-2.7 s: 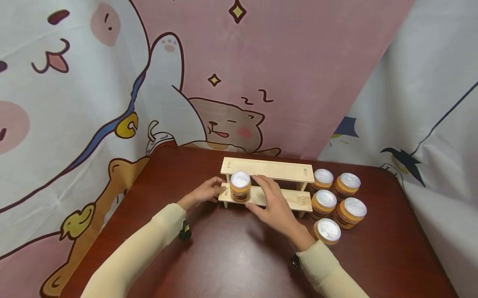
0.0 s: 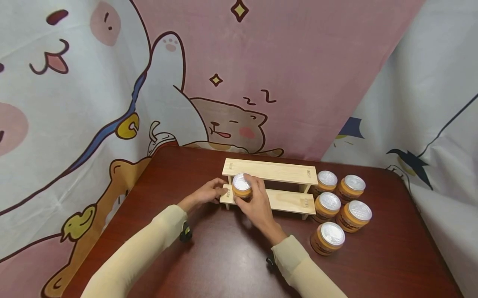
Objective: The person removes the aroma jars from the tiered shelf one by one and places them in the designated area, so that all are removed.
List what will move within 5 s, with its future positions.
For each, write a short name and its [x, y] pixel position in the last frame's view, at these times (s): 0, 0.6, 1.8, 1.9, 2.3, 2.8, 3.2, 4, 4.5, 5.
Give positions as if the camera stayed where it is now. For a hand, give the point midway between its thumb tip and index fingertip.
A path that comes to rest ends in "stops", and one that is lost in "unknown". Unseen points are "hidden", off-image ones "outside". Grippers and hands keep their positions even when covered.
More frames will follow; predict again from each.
orange aroma jar with white lid: [242, 186] [242, 184] [249, 183] [249, 183] [252, 183] [256, 183] [260, 184] [266, 185] [268, 185] [271, 187]
right hand: [244, 186] [244, 184] [250, 184] [250, 184] [254, 184] [258, 184] [261, 184] [267, 186] [270, 187] [273, 188]

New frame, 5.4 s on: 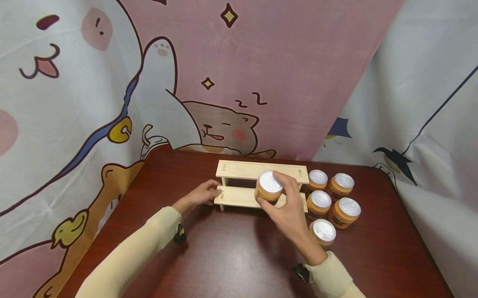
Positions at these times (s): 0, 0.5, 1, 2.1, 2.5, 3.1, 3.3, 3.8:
orange aroma jar with white lid: [270, 186] [273, 187] [278, 186] [292, 181] [301, 182] [309, 183] [314, 183] [320, 184]
right hand: [271, 186] [275, 186] [279, 185] [294, 179] [304, 181] [312, 182] [316, 182] [324, 182]

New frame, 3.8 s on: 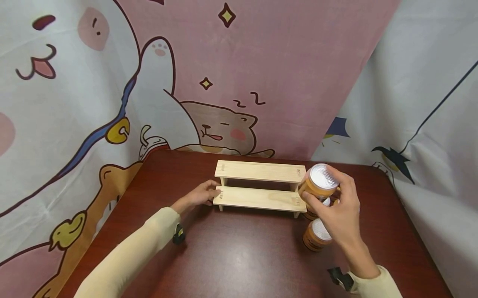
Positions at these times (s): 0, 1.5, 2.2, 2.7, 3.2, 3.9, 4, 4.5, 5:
orange aroma jar with white lid: [319, 184] [341, 193] [346, 202] [351, 208] [353, 209] [355, 210] [357, 210] [361, 213] [362, 215]
right hand: [322, 181] [345, 193] [351, 200] [355, 208] [357, 208] [359, 210] [359, 210] [364, 212] [366, 214]

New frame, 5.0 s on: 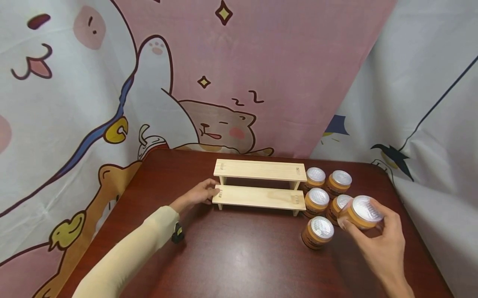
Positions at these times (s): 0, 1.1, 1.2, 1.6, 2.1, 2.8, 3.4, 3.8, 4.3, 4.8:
orange aroma jar with white lid: [361, 214] [359, 224] [359, 225] [356, 227] [353, 229] [352, 229] [350, 229] stops
right hand: [365, 213] [364, 223] [363, 224] [361, 227] [358, 228] [356, 228] [355, 228] [354, 229] stops

